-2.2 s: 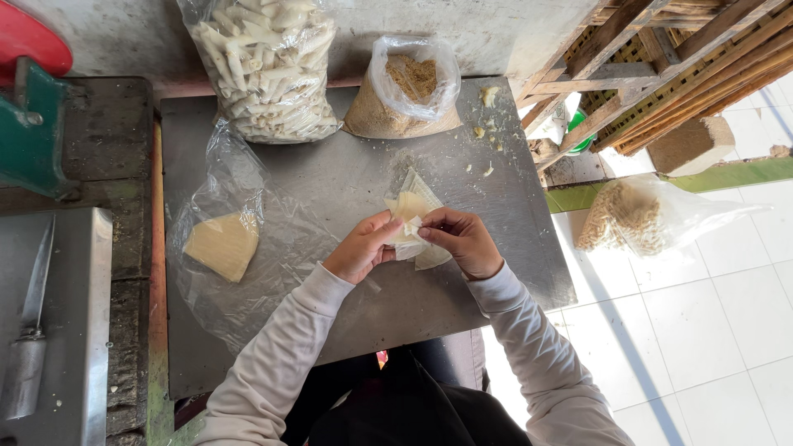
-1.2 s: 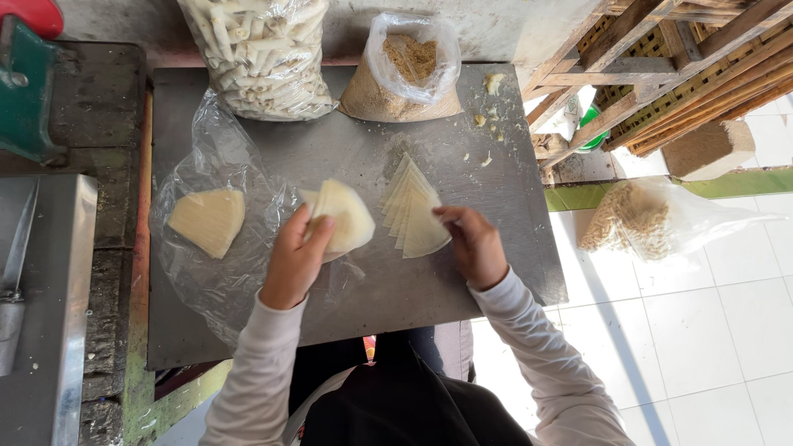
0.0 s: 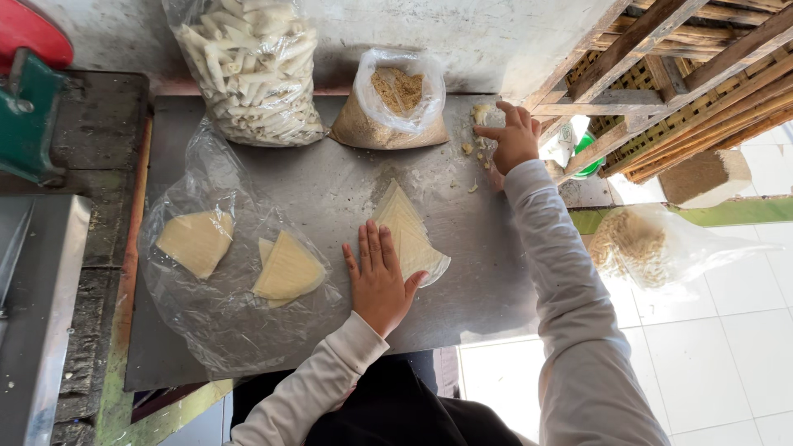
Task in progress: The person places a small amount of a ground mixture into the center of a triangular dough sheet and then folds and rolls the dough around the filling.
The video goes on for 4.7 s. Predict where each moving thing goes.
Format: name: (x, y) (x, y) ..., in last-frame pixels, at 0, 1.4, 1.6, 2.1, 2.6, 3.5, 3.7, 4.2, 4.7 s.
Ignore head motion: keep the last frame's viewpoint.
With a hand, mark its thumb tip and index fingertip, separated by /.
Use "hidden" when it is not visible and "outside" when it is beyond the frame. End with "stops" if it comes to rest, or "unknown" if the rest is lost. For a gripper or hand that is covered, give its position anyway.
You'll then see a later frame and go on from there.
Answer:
left hand: (424, 271)/(381, 229) (417, 256)/(377, 216) stops
right hand: (506, 147)/(476, 132) (507, 136)/(475, 119) (504, 132)/(478, 122) (476, 188)/(447, 185) (429, 211)/(399, 204) (420, 188)/(388, 184) (449, 177)/(404, 168) (506, 143)/(483, 123) (507, 144)/(479, 125)

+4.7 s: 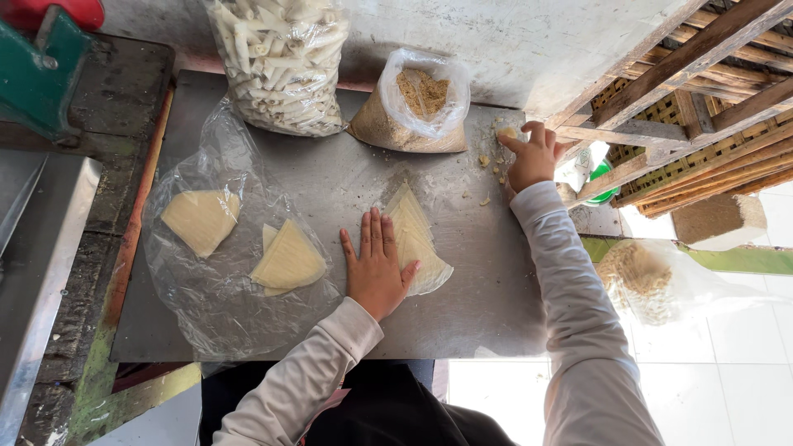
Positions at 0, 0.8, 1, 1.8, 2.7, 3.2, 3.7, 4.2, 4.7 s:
left hand: (417, 261)/(382, 217) (420, 261)/(385, 217) (421, 262)/(385, 217) (420, 264)/(386, 219) (421, 263)/(386, 219) (420, 263)/(386, 219) (425, 271)/(392, 218) (408, 284)/(405, 254) (393, 280)/(406, 254)
right hand: (526, 163)/(500, 141) (434, 219)/(409, 210) (436, 231)/(404, 220) (529, 162)/(505, 142) (438, 209)/(415, 197) (436, 192)/(405, 181) (459, 104)/(453, 93) (431, 87)/(431, 77) (433, 93)/(431, 86)

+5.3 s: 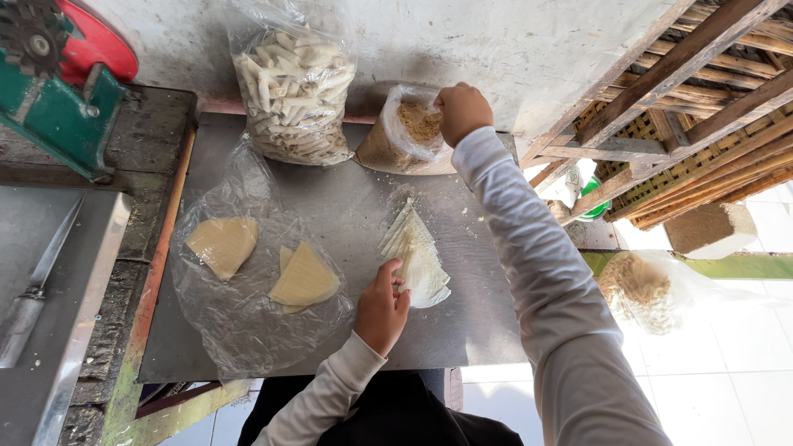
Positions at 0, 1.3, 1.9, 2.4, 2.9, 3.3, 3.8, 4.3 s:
triangular dough sheet: (423, 275) (423, 275) (423, 275) (424, 292) (424, 292) (419, 290) (414, 294) (412, 296)
small clear plastic spoon: (435, 108) (441, 294) hidden hidden hidden hidden hidden hidden
left hand: (407, 292)/(398, 263) (407, 301)/(399, 274) (405, 297)/(399, 277) (414, 304)/(408, 276) (414, 304)/(411, 276) (412, 301)/(410, 276) (411, 304)/(416, 288) (410, 301)/(414, 286)
right hand: (445, 106)/(441, 107) (469, 296)/(459, 290) (507, 186)/(511, 192) (449, 279)/(451, 270) (445, 300)/(447, 298) (423, 305)/(427, 295) (425, 323)/(418, 303) (423, 322)/(417, 301)

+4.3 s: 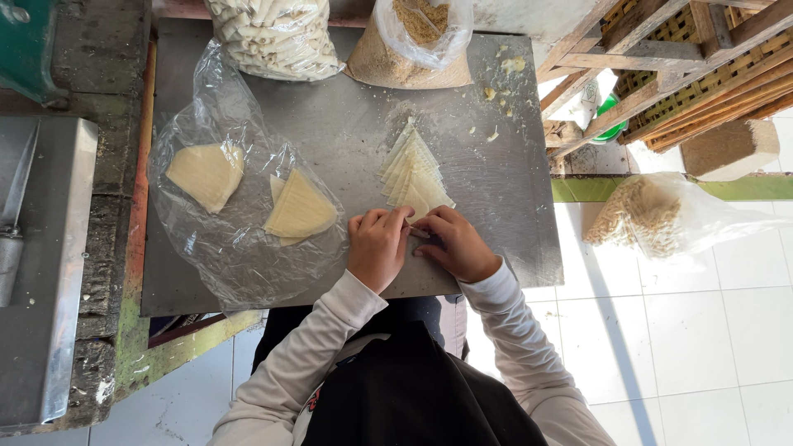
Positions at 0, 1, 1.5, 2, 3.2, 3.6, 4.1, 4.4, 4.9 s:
triangular dough sheet: (414, 213) (413, 206) (415, 208) (413, 200) (402, 181) (387, 119) hidden hidden hidden
left hand: (408, 228)/(412, 212) (409, 216)/(407, 201) (409, 216)/(406, 203) (409, 208)/(403, 192) (405, 220)/(385, 180) (398, 218)/(389, 187) (387, 221)/(389, 193) (388, 214)/(384, 188) (396, 218)/(375, 180)
right hand: (421, 250)/(416, 228) (419, 214)/(425, 212) (422, 212)/(425, 211) (419, 206)/(427, 200) (398, 171)/(407, 160) (392, 124)/(388, 115) outside (429, 2)/outside (428, 12)/outside

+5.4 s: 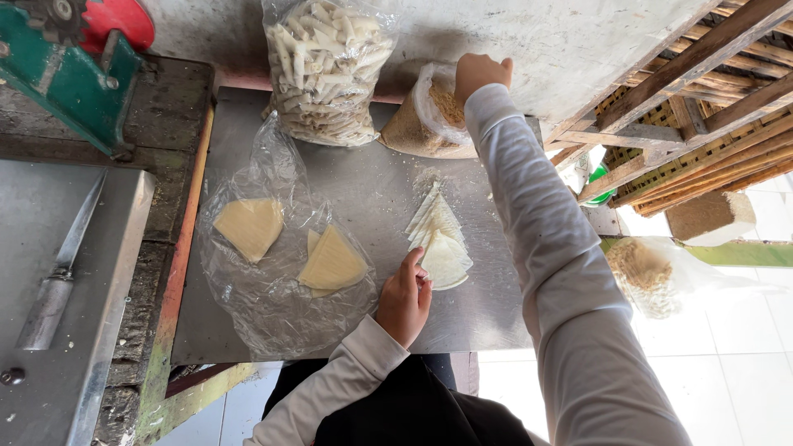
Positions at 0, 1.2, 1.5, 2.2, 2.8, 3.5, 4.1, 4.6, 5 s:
small clear plastic spoon: hidden (476, 257) (465, 281) hidden hidden hidden hidden hidden hidden
left hand: (430, 281)/(421, 250) (431, 285)/(421, 256) (433, 288)/(420, 256) (441, 287)/(427, 257) (446, 289)/(442, 255) (448, 289)/(449, 260) (442, 285)/(447, 263) (443, 278)/(446, 261) (444, 270)/(446, 255)
right hand: (472, 92)/(469, 91) (495, 259)/(487, 257) (480, 282)/(475, 278) (520, 172)/(522, 176) (475, 280)/(482, 273) (457, 286)/(459, 279) (455, 289)/(449, 279) (451, 281)/(452, 272) (449, 277)/(453, 267)

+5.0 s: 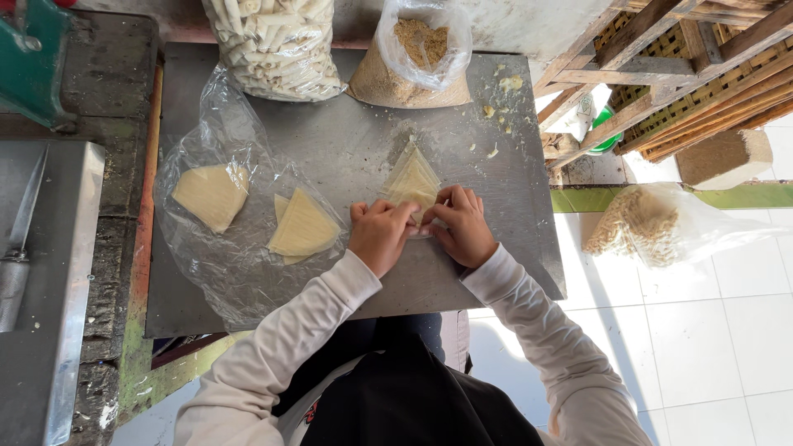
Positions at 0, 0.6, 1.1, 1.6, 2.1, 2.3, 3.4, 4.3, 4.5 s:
triangular dough sheet: (418, 212) (416, 206) (409, 183) (407, 158) outside hidden hidden hidden hidden
small clear plastic spoon: hidden hidden hidden hidden hidden hidden (441, 33) (456, 200) (441, 221)
left hand: (417, 226)/(418, 210) (412, 219)/(411, 204) (411, 233)/(388, 179) (411, 234)/(387, 179) (408, 233)/(387, 181) (406, 229)/(388, 183) (399, 225)/(395, 195) (402, 228)/(388, 191) (400, 227)/(387, 191)
right hand: (425, 232)/(428, 222) (419, 222)/(422, 214) (405, 170)/(421, 148) (418, 172)/(419, 167) outside unknown

